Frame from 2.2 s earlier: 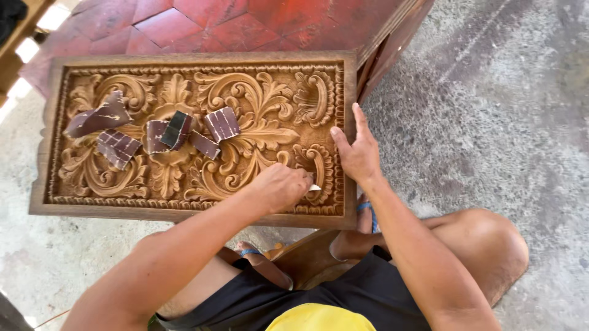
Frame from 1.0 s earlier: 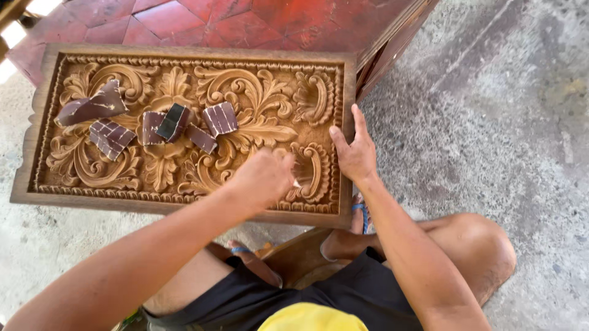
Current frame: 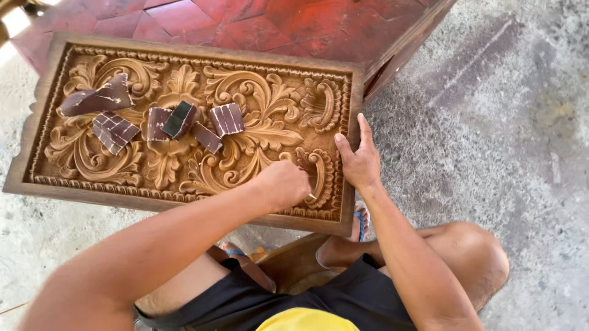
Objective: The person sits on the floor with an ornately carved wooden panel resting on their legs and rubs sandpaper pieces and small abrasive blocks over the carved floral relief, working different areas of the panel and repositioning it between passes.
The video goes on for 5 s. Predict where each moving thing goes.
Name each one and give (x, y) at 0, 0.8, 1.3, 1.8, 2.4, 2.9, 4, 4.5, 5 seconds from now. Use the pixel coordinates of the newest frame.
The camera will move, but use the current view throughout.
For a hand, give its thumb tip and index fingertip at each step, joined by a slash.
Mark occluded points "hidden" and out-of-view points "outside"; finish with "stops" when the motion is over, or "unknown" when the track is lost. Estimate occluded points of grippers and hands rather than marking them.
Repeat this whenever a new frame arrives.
folded sandpaper piece with cream backing: (310, 195) (309, 199) (307, 196) (313, 196) (300, 187) hidden (300, 181) (299, 183) (308, 185)
left hand: (297, 192)/(292, 195) (300, 196)/(298, 193) (297, 197)/(298, 194) (304, 197)/(305, 192) (301, 193)/(300, 189) (294, 188)/(296, 182) (298, 185)/(296, 177) (304, 183)/(300, 179) (307, 182)/(305, 179)
right hand: (333, 131)/(363, 106) (334, 138)/(363, 114) (334, 138)/(363, 114) (336, 138)/(364, 113) (337, 135)/(364, 109) (336, 133)/(363, 105) (333, 141)/(361, 117) stops

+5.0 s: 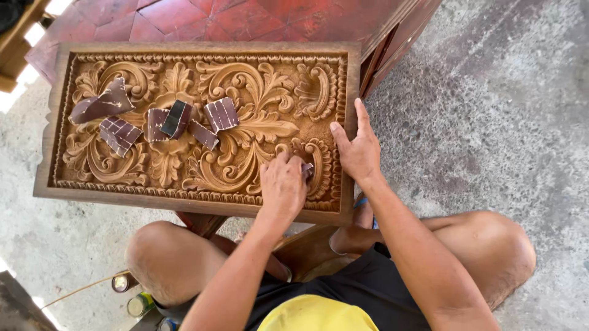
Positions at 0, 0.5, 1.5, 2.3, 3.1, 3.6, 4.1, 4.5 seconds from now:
carved wooden panel: (196, 131) (196, 131) (193, 132) (223, 108) (218, 101) stops
folded sandpaper piece with cream backing: (306, 170) (292, 159) (375, 74) (385, 181) (266, 203) (271, 205) (263, 204) (264, 212)
left hand: (305, 167)/(303, 164) (291, 161)/(290, 160) (203, 181)/(167, 185) (175, 117)/(147, 100) (194, 138)/(147, 126) stops
right hand: (333, 124)/(362, 97) (338, 133)/(361, 108) (358, 71)/(359, 50) (381, 188)/(373, 175) (281, 202)/(255, 214) (286, 198)/(259, 211) (277, 204)/(250, 213) (277, 196)/(254, 207)

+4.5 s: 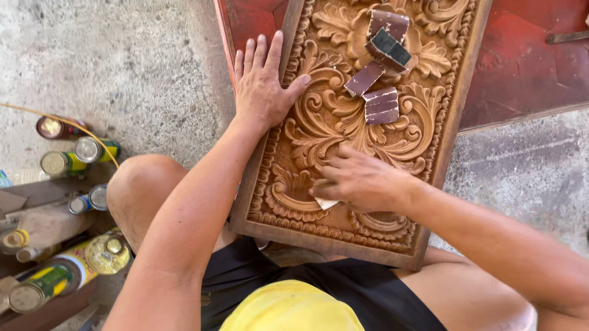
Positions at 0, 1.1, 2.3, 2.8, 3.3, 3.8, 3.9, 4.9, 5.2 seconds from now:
folded sandpaper piece with cream backing: (325, 197) (331, 195) (344, 171) (364, 169) (313, 189) hidden hidden hidden hidden
right hand: (348, 192)/(319, 186) (356, 181)/(324, 181) (340, 170)/(332, 154) (367, 172)/(370, 161) (329, 188)/(315, 184) (318, 189)/(307, 186) (321, 188)/(309, 186) (318, 190)/(311, 185) (319, 186)/(307, 182)

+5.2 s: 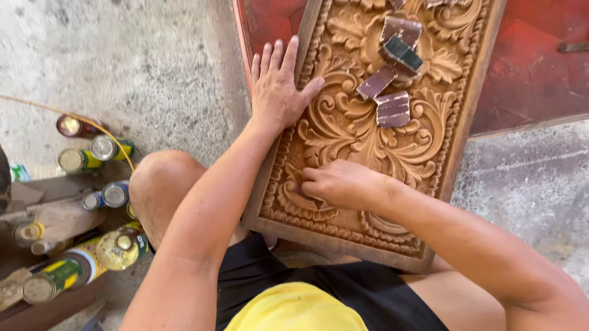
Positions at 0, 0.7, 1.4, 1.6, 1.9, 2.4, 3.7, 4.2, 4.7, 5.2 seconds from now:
carved wooden panel: (391, 75) (391, 75) (391, 75) (391, 75) (391, 75) (390, 74) (376, 102) (388, 98) (396, 99) (396, 99)
folded sandpaper piece with cream backing: hidden (327, 193) (337, 188) (333, 193) (343, 195) (452, 184) (342, 234) (320, 178) (298, 165) (309, 152)
left hand: (327, 77)/(292, 27) (324, 77)/(291, 29) (322, 80)/(290, 32) (321, 81)/(290, 35) (325, 77)/(292, 30) (301, 124)/(272, 84) (337, 216)/(338, 213) (252, 93)/(220, 79) (260, 86)/(237, 103) (260, 85)/(239, 105)
right hand: (330, 189)/(318, 184) (332, 192)/(322, 187) (344, 187)/(342, 180) (343, 195)/(341, 188) (351, 193)/(350, 188) (436, 174)/(447, 178) (336, 241)/(346, 201) (319, 191)/(317, 176) (314, 174)/(291, 158) (323, 172)/(300, 160)

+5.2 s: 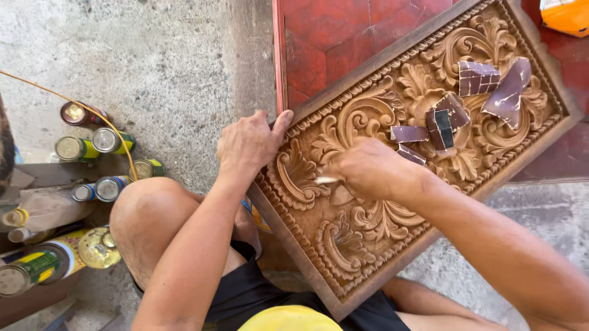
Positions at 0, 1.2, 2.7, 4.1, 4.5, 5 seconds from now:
folded sandpaper piece with cream backing: (325, 180) (321, 161) (324, 182) (333, 192) (321, 176) (331, 170)
right hand: (336, 201)/(315, 187) (342, 174)/(326, 157) (333, 189)/(310, 179) (355, 201)/(328, 180) (338, 197)/(305, 171) (340, 167)/(314, 169)

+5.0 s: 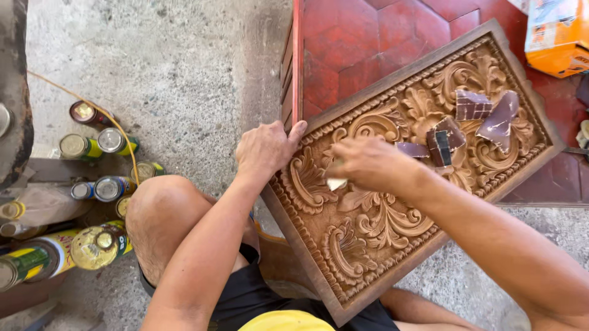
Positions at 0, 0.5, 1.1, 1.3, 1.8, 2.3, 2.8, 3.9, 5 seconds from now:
folded sandpaper piece with cream backing: (335, 179) (337, 187) (342, 180) (331, 173) (322, 190) (344, 181) (317, 198) (315, 194) (321, 191)
right hand: (343, 177)/(319, 177) (347, 183)/(326, 176) (345, 167)/(318, 176) (350, 176)/(313, 171) (347, 210)/(313, 189) (351, 199)/(325, 184) (333, 207)/(312, 190) (332, 198)/(319, 182) (342, 202)/(336, 177)

